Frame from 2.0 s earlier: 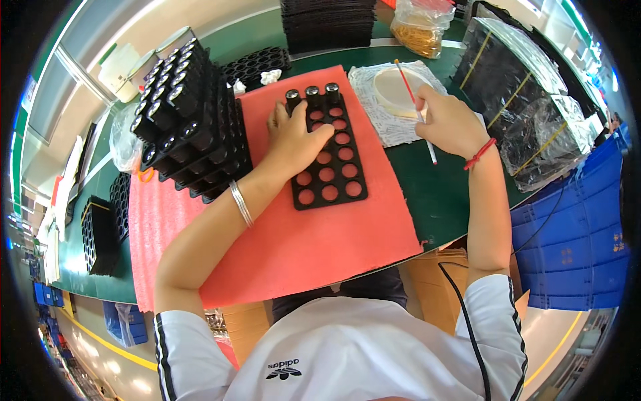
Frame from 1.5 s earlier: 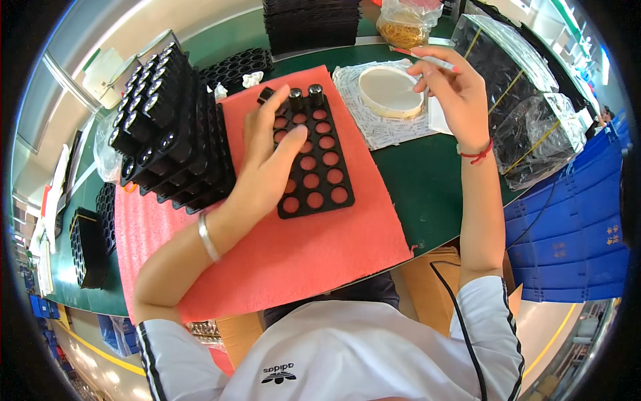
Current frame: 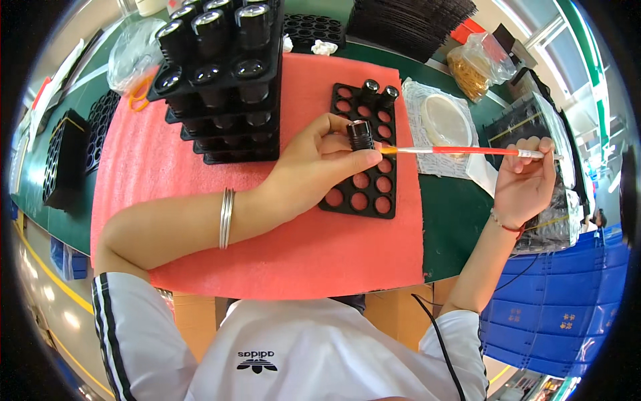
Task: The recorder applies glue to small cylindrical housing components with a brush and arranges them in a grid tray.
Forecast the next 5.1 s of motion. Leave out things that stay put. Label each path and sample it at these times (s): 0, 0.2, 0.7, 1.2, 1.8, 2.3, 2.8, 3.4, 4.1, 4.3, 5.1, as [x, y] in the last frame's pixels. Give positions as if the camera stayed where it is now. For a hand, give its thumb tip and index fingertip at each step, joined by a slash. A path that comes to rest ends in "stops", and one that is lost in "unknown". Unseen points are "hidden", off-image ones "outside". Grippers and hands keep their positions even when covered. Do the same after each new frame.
red-handled paintbrush: [469, 150] [463, 141] [470, 136] [485, 126] [488, 124] [490, 127] [492, 128] [494, 130] [499, 132] stops
black plastic grid tray: [361, 152] [361, 152] [361, 152] [361, 152] [361, 152] [361, 152] [361, 152] [361, 150] [354, 195] stops
black cylindrical housing: [360, 136] [359, 138] [361, 132] [412, 217] [238, 54] [249, 47] [243, 49] [239, 46] stops
black cylindrical housing: [369, 91] [369, 91] [369, 91] [369, 91] [369, 91] [369, 91] [369, 91] [369, 91] [331, 110] [328, 108] [335, 106]
black cylindrical housing: [388, 97] [388, 97] [388, 97] [388, 97] [388, 97] [388, 97] [388, 97] [388, 97] [352, 119] [350, 118] [351, 114]
left hand: [372, 159]/[359, 137] [375, 161]/[359, 141] [373, 150]/[367, 138] [388, 228]/[407, 189] [227, 81]/[211, 32] [245, 71]/[206, 49] [235, 76]/[195, 62] [358, 210]/[367, 152] [352, 201]/[346, 141] [350, 203]/[346, 130] [355, 172]/[341, 102]
right hand: [552, 154]/[543, 148] [547, 152]/[536, 145] [547, 153]/[534, 145] [546, 148]/[537, 138] [545, 145]/[534, 134] [546, 146]/[535, 135] [548, 146]/[538, 137] [549, 148]/[540, 138] [552, 150]/[542, 140] [552, 150]/[544, 141] [555, 153]/[547, 144]

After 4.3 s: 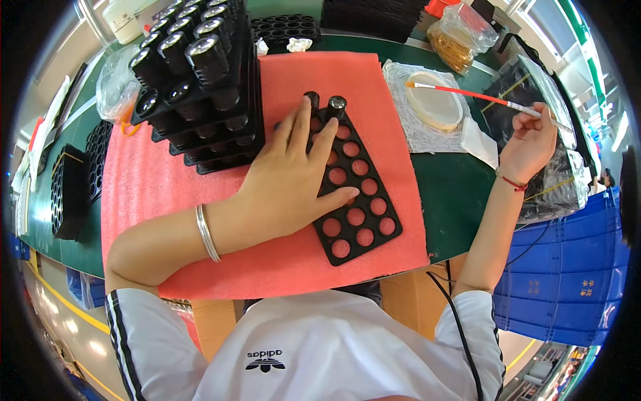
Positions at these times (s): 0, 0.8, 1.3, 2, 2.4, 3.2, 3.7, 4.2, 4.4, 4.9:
red-handled paintbrush: [491, 99] [492, 99] [495, 100] [519, 117] [508, 109] [463, 111] [455, 110] stops
black cylindrical housing: [311, 102] [320, 100] [319, 111] [357, 152] [363, 150] [344, 126] stops
black cylindrical housing: [335, 108] [336, 105] [342, 105] [343, 88] stops
left hand: [344, 192]/[330, 121] [345, 161]/[321, 94] [340, 176]/[327, 119] [343, 142]/[349, 144] [362, 167]/[364, 140] [351, 140]/[343, 125] [355, 140]/[345, 127] [354, 141]/[346, 129] [354, 140]/[347, 129] [355, 141]/[350, 132]
right hand: [547, 112]/[537, 104] [551, 114]/[540, 106] [550, 115]/[541, 108] [556, 115]/[541, 111] [544, 106]/[526, 105] [540, 107]/[528, 99] [535, 106]/[522, 101] [529, 103]/[514, 99] stops

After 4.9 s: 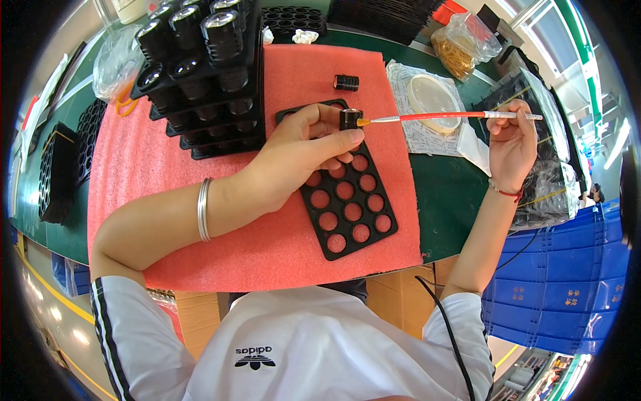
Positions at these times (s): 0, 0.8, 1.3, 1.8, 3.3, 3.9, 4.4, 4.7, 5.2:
red-handled paintbrush: [451, 115] [452, 115] [453, 117] [454, 119] [455, 125] [456, 126] [466, 127] [470, 127] [464, 88]
black cylindrical housing: [351, 120] [351, 122] [351, 124] [354, 130] [359, 139] [360, 140] [363, 142] stops
left hand: [357, 135]/[352, 126] [356, 136]/[353, 126] [356, 137]/[352, 128] [359, 143]/[353, 132] [365, 154]/[360, 139] [366, 155]/[361, 138] [366, 155]/[364, 140] [366, 155]/[365, 141] [370, 159]/[367, 142]
right hand: [526, 111]/[510, 106] [527, 111]/[511, 105] [526, 112]/[511, 104] [525, 112]/[510, 101] [524, 109]/[506, 100] [524, 110]/[506, 100] [530, 114]/[519, 109] [534, 117]/[524, 112] [520, 113]/[507, 99]

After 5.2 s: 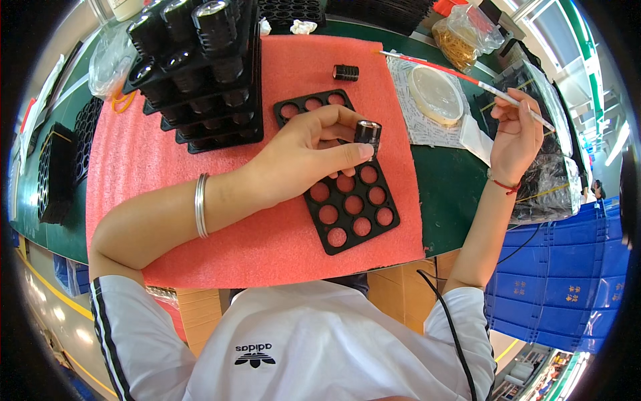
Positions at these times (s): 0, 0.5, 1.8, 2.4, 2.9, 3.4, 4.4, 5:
red-handled paintbrush: [468, 79] [459, 88] hidden hidden [455, 91] [451, 99] stops
black cylindrical housing: [368, 136] [368, 136] [371, 140] [371, 140] [372, 141] [376, 163] [368, 141] [369, 143]
left hand: [372, 150]/[368, 133] [371, 150]/[368, 134] [373, 156]/[370, 139] [374, 155]/[372, 137] [374, 157]/[373, 137] [372, 186]/[377, 156] [370, 158]/[370, 134] [369, 156]/[372, 137]
right hand: [524, 106]/[512, 91] [503, 98]/[486, 96] unknown

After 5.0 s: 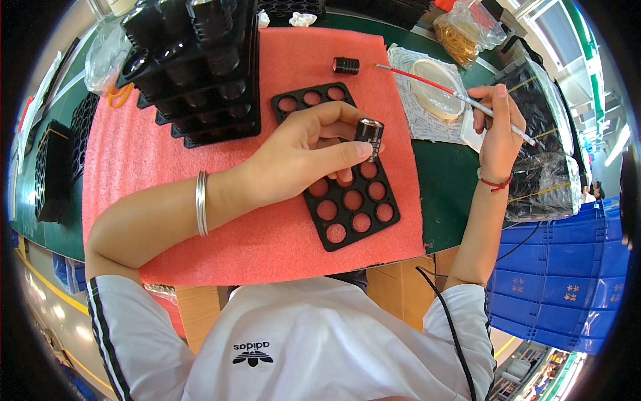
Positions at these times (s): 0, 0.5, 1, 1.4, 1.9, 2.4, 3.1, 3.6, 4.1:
red-handled paintbrush: [457, 94] [456, 95] [458, 94] [458, 94] [457, 94] [453, 99] [466, 91] [503, 74] [508, 85]
black cylindrical housing: [369, 136] [369, 136] [370, 138] [370, 138] [371, 144] [378, 178] [377, 187] [371, 141] [372, 136]
left hand: [368, 150]/[372, 131] [370, 150]/[372, 131] [372, 151]/[373, 130] [371, 152]/[373, 133] [371, 161]/[374, 136] [370, 201]/[377, 175] [364, 203]/[376, 173] [365, 152]/[375, 131] [368, 147]/[373, 127]
right hand: [502, 85]/[472, 93] [502, 85]/[473, 94] [506, 86]/[475, 94] [506, 87]/[476, 94] [504, 87]/[474, 95] [475, 93]/[458, 99] [513, 91]/[483, 95] [535, 100]/[521, 93] [554, 117]/[526, 109]

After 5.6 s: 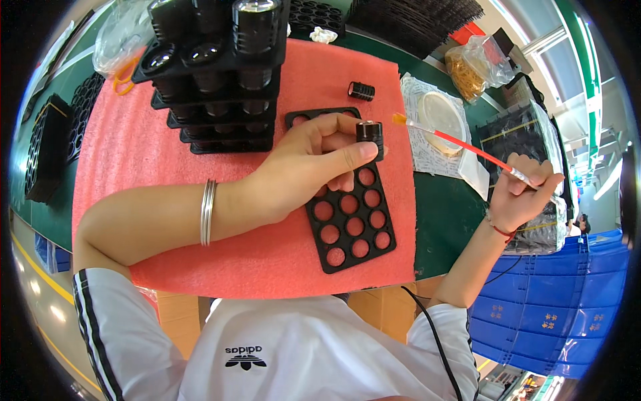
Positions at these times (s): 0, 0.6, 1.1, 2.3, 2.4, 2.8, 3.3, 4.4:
red-handled paintbrush: [479, 152] [467, 158] [471, 162] [463, 155] [462, 153] [464, 150] [515, 150] [467, 155]
left hand: [372, 150]/[373, 142] [365, 139]/[369, 141] [364, 134]/[366, 139] [361, 133]/[363, 135] [362, 133]/[365, 134] [362, 135]/[370, 137] [363, 145]/[358, 140] [363, 137]/[365, 138]
right hand: [562, 179]/[535, 186] [559, 181]/[531, 191] [565, 190]/[538, 196] [541, 173]/[534, 157] [537, 169]/[533, 153] [529, 159]/[527, 147] [557, 171]/[531, 168] [563, 182]/[536, 189]

